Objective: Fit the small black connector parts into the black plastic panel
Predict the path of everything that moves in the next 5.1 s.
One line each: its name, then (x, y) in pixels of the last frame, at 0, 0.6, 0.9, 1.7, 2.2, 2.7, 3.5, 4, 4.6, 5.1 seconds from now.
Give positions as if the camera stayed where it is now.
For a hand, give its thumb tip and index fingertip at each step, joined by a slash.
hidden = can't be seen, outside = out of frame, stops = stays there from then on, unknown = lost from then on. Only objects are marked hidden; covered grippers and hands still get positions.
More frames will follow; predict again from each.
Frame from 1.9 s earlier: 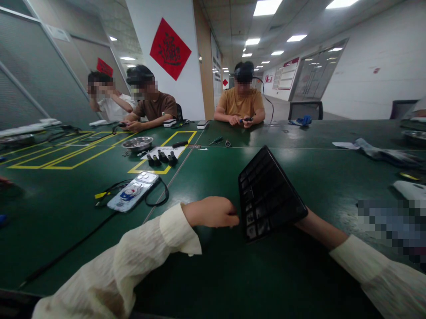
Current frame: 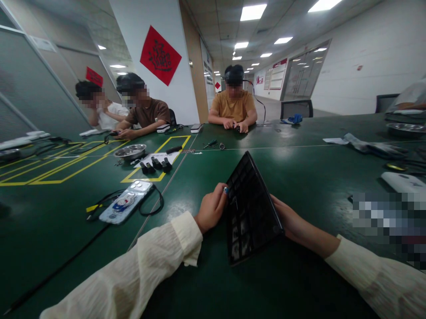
left hand: (226, 192)/(229, 194) (229, 195)/(226, 200) (230, 202)/(225, 205) (232, 205)/(228, 203) (232, 207)/(227, 205) (231, 207)/(229, 210) (231, 195)/(229, 208) (233, 203)/(225, 207) (232, 202)/(225, 205) (232, 205)/(226, 207)

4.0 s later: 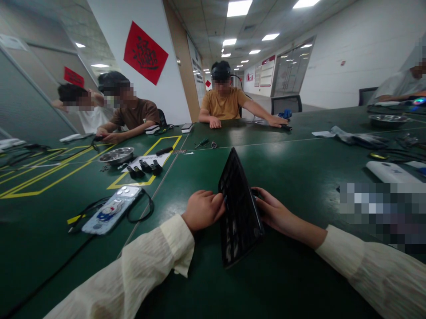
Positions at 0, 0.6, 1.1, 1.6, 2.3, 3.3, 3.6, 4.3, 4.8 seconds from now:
small connector part: hidden hidden hidden hidden hidden hidden hidden (218, 192) (211, 202)
left hand: (225, 203)/(218, 208) (224, 202)/(217, 205) (224, 205)/(219, 208) (223, 208)/(222, 210) (227, 201)/(226, 211) (226, 199)/(222, 211) (226, 199)/(224, 211) (219, 192)/(216, 207) (209, 194)/(198, 199)

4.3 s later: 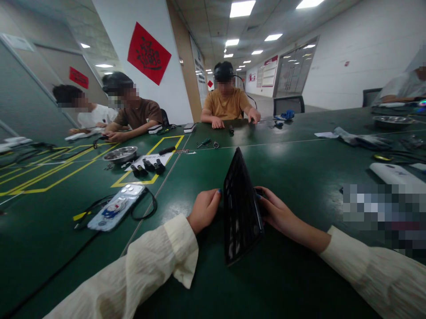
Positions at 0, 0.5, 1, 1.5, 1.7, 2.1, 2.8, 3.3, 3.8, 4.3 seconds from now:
small connector part: (220, 191) (213, 202) (219, 195) (225, 188) hidden hidden hidden hidden hidden hidden
left hand: (221, 191)/(218, 206) (211, 193)/(200, 198) (217, 204)/(208, 204) (226, 193)/(222, 201) (228, 195)/(225, 202) (228, 196)/(225, 201) (226, 194)/(225, 204) (224, 201)/(222, 201) (224, 206)/(222, 205) (224, 207)/(223, 207)

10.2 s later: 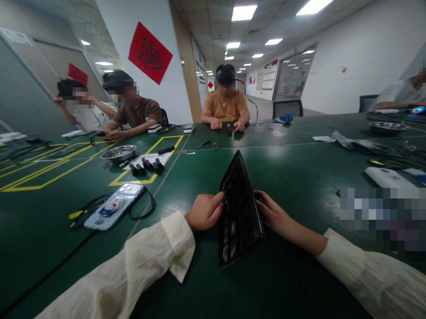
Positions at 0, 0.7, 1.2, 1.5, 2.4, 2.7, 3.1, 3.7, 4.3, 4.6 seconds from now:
black plastic panel: (240, 211) (238, 210) (239, 211) (240, 211) (227, 207) stops
right hand: (253, 200)/(249, 195) (253, 200)/(249, 196) (253, 200)/(250, 197) (254, 200)/(250, 197) (257, 205)/(251, 186) (257, 206)/(251, 186) (255, 205)/(250, 192) stops

